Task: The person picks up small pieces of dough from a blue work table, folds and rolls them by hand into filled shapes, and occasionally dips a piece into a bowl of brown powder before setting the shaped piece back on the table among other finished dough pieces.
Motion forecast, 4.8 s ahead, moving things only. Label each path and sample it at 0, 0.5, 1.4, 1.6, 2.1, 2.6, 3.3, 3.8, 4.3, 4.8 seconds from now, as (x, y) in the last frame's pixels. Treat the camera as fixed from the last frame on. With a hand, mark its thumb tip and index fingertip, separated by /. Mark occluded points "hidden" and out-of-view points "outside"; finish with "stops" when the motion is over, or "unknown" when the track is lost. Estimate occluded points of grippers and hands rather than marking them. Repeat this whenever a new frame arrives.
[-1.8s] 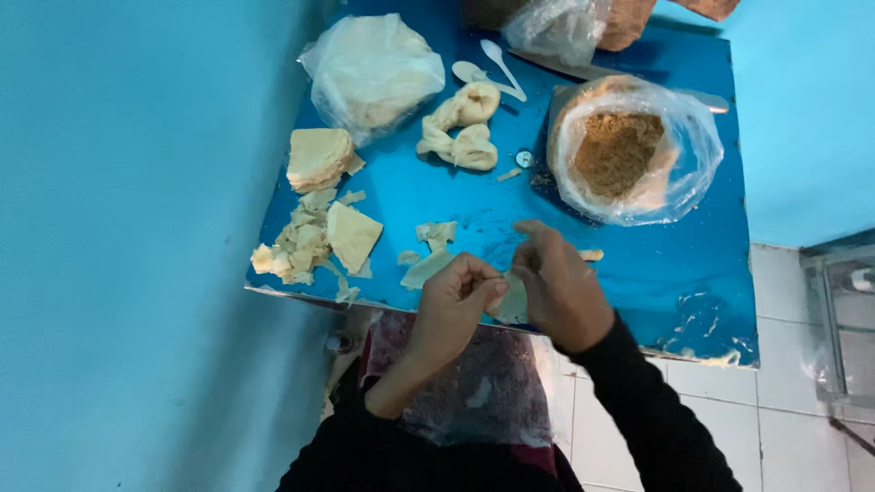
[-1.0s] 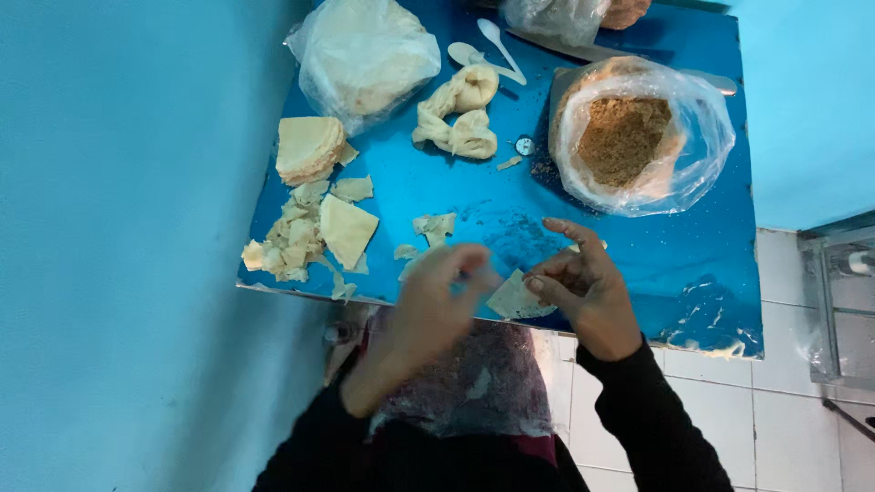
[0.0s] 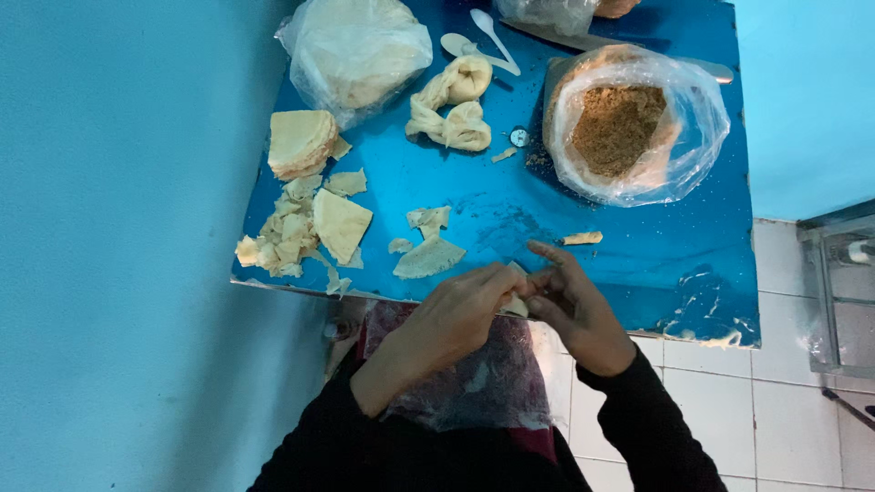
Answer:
thin triangular dough wrapper: (515, 298) (524, 302) (518, 298) (515, 291) (512, 303) (512, 303) (512, 303) (496, 295) (506, 292) (511, 300)
left hand: (511, 299)/(517, 290) (522, 299)/(524, 287) (508, 301)/(509, 288) (489, 305)/(501, 297) (478, 325)/(493, 310) (477, 316)/(469, 304) (483, 313)/(473, 305) (488, 302)/(475, 293) (490, 302)/(483, 296) (488, 318)/(492, 306)
right hand: (528, 303)/(531, 244) (538, 302)/(546, 249) (533, 299)/(544, 242) (532, 296)/(543, 241) (606, 157)/(616, 130) (567, 153)/(584, 119) (609, 155)/(631, 128) (499, 299)/(505, 290) (534, 309)/(525, 295) (542, 313)/(540, 291)

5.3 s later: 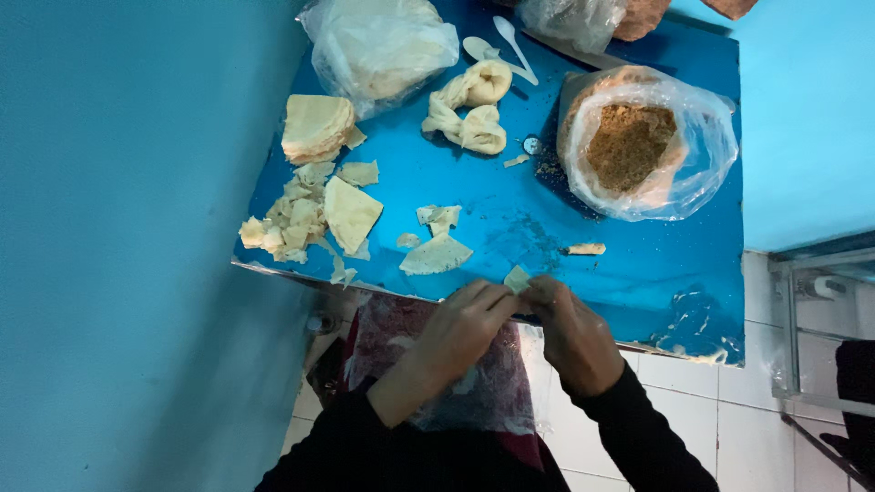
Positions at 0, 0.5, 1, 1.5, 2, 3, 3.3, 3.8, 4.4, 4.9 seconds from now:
thin triangular dough wrapper: (518, 283) (520, 278) (518, 275) (522, 273) (521, 291) (591, 270) (585, 277) stops
thin triangular dough wrapper: (436, 254) (436, 254) (436, 254) (436, 254) (436, 254) (452, 261) (515, 294) (528, 300) stops
left hand: (499, 318)/(513, 301) (505, 294)/(508, 290) (501, 305)/(506, 295) (514, 280)/(506, 273) (506, 325)/(509, 312) (443, 266)/(435, 262) (510, 298)/(508, 283) (499, 307)/(502, 271) (479, 320)/(490, 309) (484, 332)/(505, 319)
right hand: (541, 311)/(538, 286) (529, 294)/(528, 263) (536, 303)/(537, 278) (534, 288)/(535, 250) (539, 300)/(548, 273) (597, 276)/(598, 246) (535, 290)/(539, 246) (564, 303)/(580, 263) (685, 403)/(692, 363) (649, 370)/(628, 337)

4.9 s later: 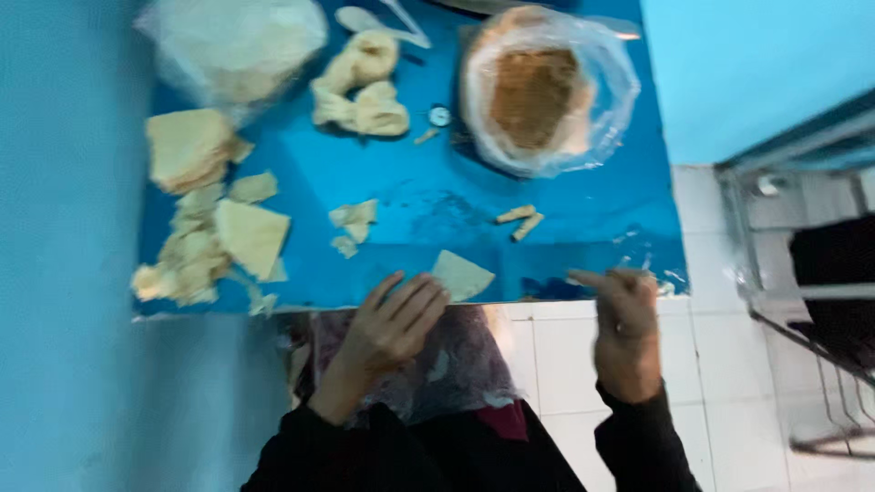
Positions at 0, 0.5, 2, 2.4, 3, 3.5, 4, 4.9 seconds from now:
thin triangular dough wrapper: (461, 276) (424, 280) (434, 316) (434, 316) (438, 298) stops
torn dough wrapper scrap: (253, 187) (253, 187) hidden (456, 274) (448, 293) hidden hidden hidden
left hand: (425, 312)/(443, 292) (413, 317)/(423, 295) (212, 178)/(215, 168) (441, 285)/(440, 279) (433, 300)/(422, 289) (415, 323)/(416, 317) (408, 314)/(399, 304) (403, 307)/(400, 299)
right hand: (605, 308)/(575, 279) (462, 266)/(423, 241) (523, 265)/(493, 253) (466, 290)/(467, 231) (463, 297)/(469, 246) (555, 221)/(569, 189) (482, 127)/(499, 78) (439, 280)/(443, 253)

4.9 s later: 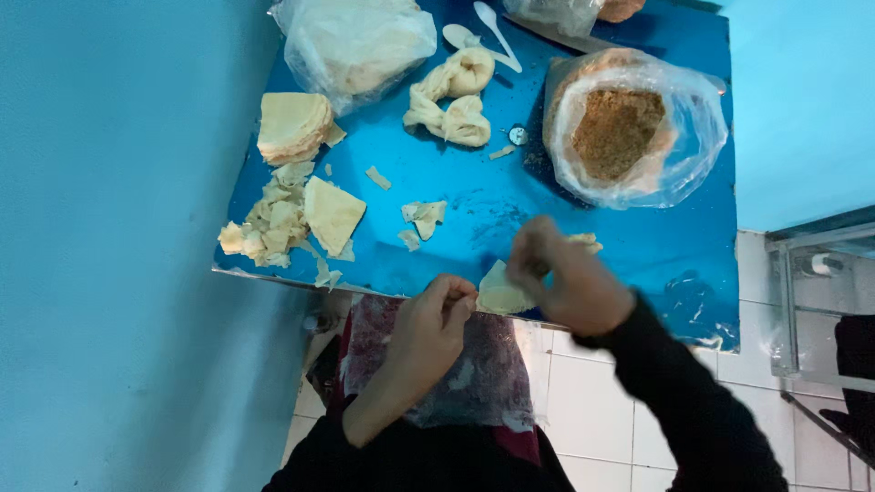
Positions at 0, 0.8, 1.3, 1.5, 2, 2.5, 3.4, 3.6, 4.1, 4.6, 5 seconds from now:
thin triangular dough wrapper: (502, 291) (502, 290) (502, 290) (501, 286) (502, 280) (499, 279) (506, 278) (505, 278) (502, 280) (498, 278) (498, 271)
left hand: (472, 299)/(468, 291) (470, 305)/(468, 295) (471, 314)/(481, 301) (474, 326)/(495, 304) (484, 304)/(498, 285) (491, 317)/(500, 289) (488, 309)/(496, 285) (487, 301)/(491, 287) (488, 314)/(489, 302) (485, 325)/(488, 282) (508, 306)/(489, 250)
right hand: (513, 279)/(524, 253) (536, 300)/(543, 283) (534, 302)/(536, 274) (525, 302)/(532, 278) (514, 323)/(516, 289) (514, 291)/(510, 261) (520, 301)/(524, 269) (525, 297)/(518, 274) (520, 309)/(518, 279) (527, 307)/(512, 282) (515, 299)/(510, 255)

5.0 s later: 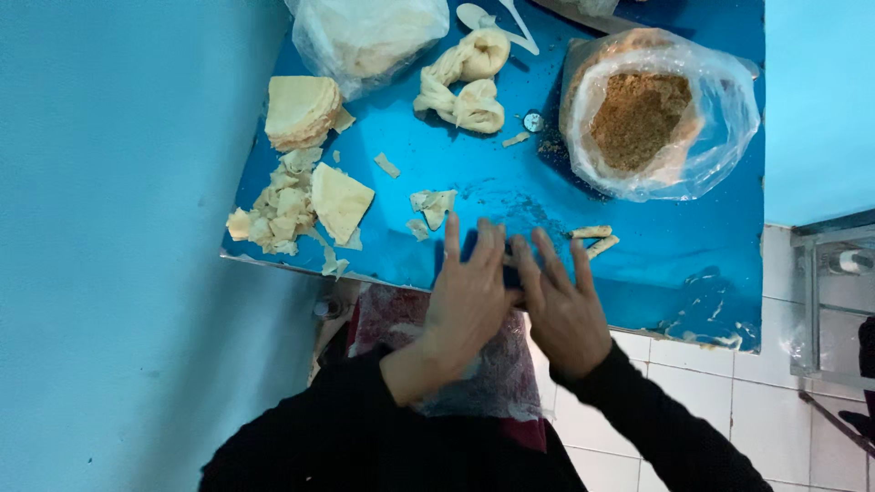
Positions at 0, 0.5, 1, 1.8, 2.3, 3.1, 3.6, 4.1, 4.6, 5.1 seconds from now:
thin triangular dough wrapper: (509, 261) (505, 258) (587, 236) (577, 251) stops
small stack of dough wrappers: (342, 201) (342, 201) (347, 196) (335, 200) (377, 210) (499, 263) (503, 293) (398, 260) (332, 227) (332, 227)
thin triangular dough wrapper: hidden hidden hidden hidden hidden hidden hidden (574, 279) (507, 286) (507, 286)
left hand: (519, 298)/(500, 240) (389, 232)/(359, 190) (335, 209)/(317, 187) (320, 203)/(305, 181) (343, 231)/(365, 173) (468, 276)/(498, 269) (497, 296)/(504, 288) (392, 258)/(382, 239) (443, 304)/(447, 277) (480, 323)/(491, 301)
right hand: (526, 291)/(522, 245) (520, 274)/(522, 230) (615, 237)/(608, 210) (450, 260)/(470, 190) (395, 232)/(398, 203) (513, 301)/(539, 264) (529, 301)/(541, 265) (589, 291)/(604, 253) (557, 332)/(553, 304) (724, 407)/(716, 352)

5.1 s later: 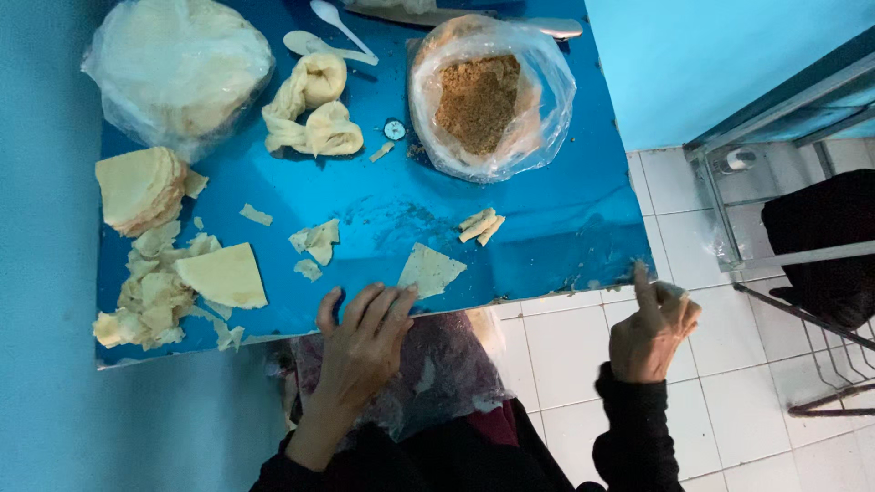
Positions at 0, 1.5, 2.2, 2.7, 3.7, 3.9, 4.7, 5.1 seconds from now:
thin triangular dough wrapper: (429, 272) (408, 283) (413, 288) (413, 288) (406, 286) (407, 288) (412, 280) (412, 277)
left hand: (410, 320)/(412, 295) (380, 328)/(395, 303) (381, 325)/(395, 305) (379, 324)/(385, 306) (385, 302)/(373, 304) (386, 307)/(372, 308) (389, 328)/(401, 302) (398, 301)/(400, 290)
right hand: (656, 316)/(632, 269) (459, 285)/(418, 269) (435, 123)/(428, 56) (421, 121)/(420, 66) (442, 297)/(417, 281) (449, 297)/(426, 274) (444, 295)/(432, 260) (421, 313)/(412, 270)

